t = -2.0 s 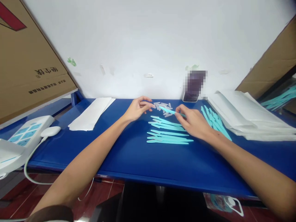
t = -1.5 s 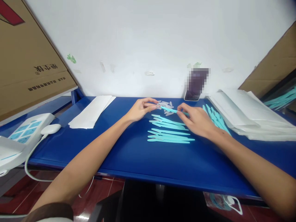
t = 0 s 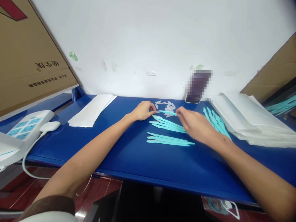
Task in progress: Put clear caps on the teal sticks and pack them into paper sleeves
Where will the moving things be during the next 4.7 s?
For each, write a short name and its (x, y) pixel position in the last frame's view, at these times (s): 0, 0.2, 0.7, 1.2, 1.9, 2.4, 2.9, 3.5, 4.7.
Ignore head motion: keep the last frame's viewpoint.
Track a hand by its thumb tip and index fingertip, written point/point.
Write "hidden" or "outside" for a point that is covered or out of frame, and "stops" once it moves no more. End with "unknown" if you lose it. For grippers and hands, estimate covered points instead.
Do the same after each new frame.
teal stick: hidden hidden (166, 137) (163, 135) (170, 116) (167, 121) hidden hidden hidden
teal stick: hidden hidden hidden hidden (172, 139) (172, 139) (171, 129) (172, 115) (171, 112)
clear cap: hidden hidden hidden (156, 108) (161, 113) hidden hidden hidden hidden
clear cap: hidden hidden hidden hidden hidden hidden hidden (149, 112) (159, 108)
left hand: (156, 112)/(156, 113) (155, 113)/(155, 114) (160, 110)/(160, 111) (154, 110)/(157, 111) (159, 113)/(161, 113) (164, 120)/(164, 119) unknown
right hand: (179, 116)/(178, 118) (179, 115)/(178, 117) (170, 122)/(169, 123) (166, 134)/(170, 137) (176, 116)/(174, 117) (171, 123)/(171, 120) (175, 132)/(178, 135) (177, 116)/(176, 119) (175, 116)/(170, 112)

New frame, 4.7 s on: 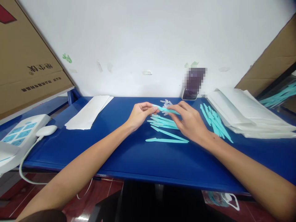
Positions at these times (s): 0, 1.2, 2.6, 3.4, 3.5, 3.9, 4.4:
teal stick: (168, 134) (171, 123) (169, 118) hidden hidden hidden hidden
teal stick: hidden hidden hidden (167, 114) (169, 105) hidden hidden
left hand: (159, 107)/(156, 109) (151, 113)/(154, 112) (154, 110)/(155, 114) (147, 106)/(143, 115) (149, 113)/(148, 117) (157, 129)/(158, 130) (161, 133)/(159, 133)
right hand: (172, 113)/(167, 110) (174, 129)/(179, 131) (176, 121)/(177, 123) (170, 116)/(169, 116) (173, 112)/(173, 110) (167, 120)/(165, 121) (167, 126)/(171, 128)

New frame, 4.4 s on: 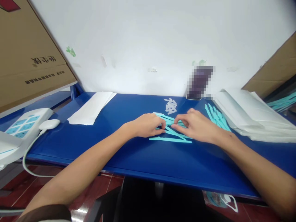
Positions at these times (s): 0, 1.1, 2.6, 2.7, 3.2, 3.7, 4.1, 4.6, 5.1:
teal stick: (170, 139) (170, 139) (170, 139) (170, 139) (168, 140) (176, 111) (172, 110) (170, 110) (164, 116)
teal stick: hidden (176, 115) (168, 118) (168, 119) hidden hidden hidden hidden hidden
left hand: (164, 131)/(162, 132) (163, 114)/(162, 113) (159, 117)/(157, 117) (159, 120)/(156, 120) (162, 109)/(161, 111) (158, 107)/(158, 106) (154, 104)/(152, 103) (161, 106)/(159, 107) (138, 96)/(137, 97)
right hand: (172, 124)/(175, 127) (183, 119)/(184, 121) (173, 119)/(172, 121) (173, 120)/(171, 122) (170, 140)/(173, 140) (182, 110)/(183, 117) (178, 112)/(179, 117) (177, 112)/(176, 115) (173, 114)/(173, 119)

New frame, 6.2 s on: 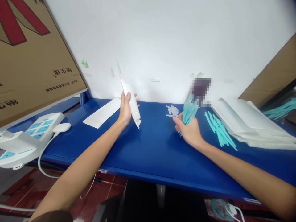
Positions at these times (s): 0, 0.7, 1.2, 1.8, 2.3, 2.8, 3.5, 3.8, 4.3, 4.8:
white paper sleeve: (130, 99) (142, 108) (191, 91) (265, 94) (234, 114) stops
bunch of capped teal sticks: (189, 113) (162, 118) hidden hidden hidden hidden hidden hidden hidden hidden
bunch of uncapped teal sticks: (220, 129) (220, 129) (220, 129) (220, 126) (187, 140) (185, 147) (181, 141) (166, 136) (163, 134) (172, 133)
left hand: (130, 93)/(132, 89) (137, 102)/(146, 103) (168, 95)/(196, 104) (243, 149)/(238, 138) (214, 180)/(202, 150) (175, 145)/(191, 133) (178, 144)/(178, 137) (167, 118)/(158, 122) (147, 141)/(151, 119) (168, 143)/(169, 139)
right hand: (174, 115)/(181, 121) (158, 123)/(159, 115) unknown

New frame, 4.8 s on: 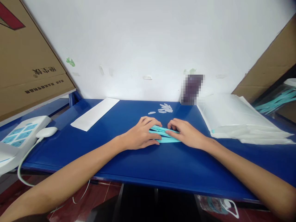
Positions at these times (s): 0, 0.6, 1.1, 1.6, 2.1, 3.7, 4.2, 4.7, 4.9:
teal stick: hidden hidden hidden hidden hidden hidden hidden (268, 99) (185, 118)
left hand: (159, 144)/(160, 139) (158, 143)/(164, 132) (156, 148)/(162, 134) (157, 141)/(162, 128) (156, 141)/(162, 128) (159, 141)/(163, 127) (153, 127)/(157, 121) (138, 105)/(142, 110) (149, 113)/(150, 110)
right hand: (166, 131)/(170, 132) (167, 129)/(171, 130) (168, 133)/(171, 131) (170, 128)/(173, 130) (170, 126)/(173, 128) (282, 109)/(285, 111) (266, 108)/(266, 103) (265, 104)/(276, 113) (198, 122)/(198, 126)

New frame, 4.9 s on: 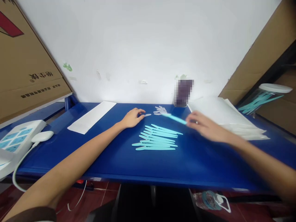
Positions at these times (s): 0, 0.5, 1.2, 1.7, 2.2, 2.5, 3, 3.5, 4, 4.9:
teal stick: (178, 120) (165, 127) (165, 127) (165, 128) (170, 129) (170, 121) (167, 122) (168, 120) (165, 124) (163, 125)
clear cap: (148, 115) (148, 115) (148, 115) (147, 119) (152, 114) (155, 118) (154, 118) (154, 119) (155, 121) (151, 116)
left hand: (145, 116)/(146, 113) (145, 117)/(147, 117) (152, 126)/(157, 124) (144, 120)/(148, 121) (150, 115)/(149, 112) (153, 118)/(152, 118) (152, 117)/(151, 118) (152, 116)/(151, 118) (156, 119)/(155, 121) (144, 107)/(143, 104)
right hand: (189, 123)/(190, 126) (164, 120)/(169, 124) (167, 127)/(163, 128) (167, 129)/(164, 128) (171, 130)/(175, 133) (175, 127)/(177, 130) (173, 126)/(171, 127) (174, 124)/(172, 124) (168, 125)/(165, 126) (170, 133)/(173, 137)

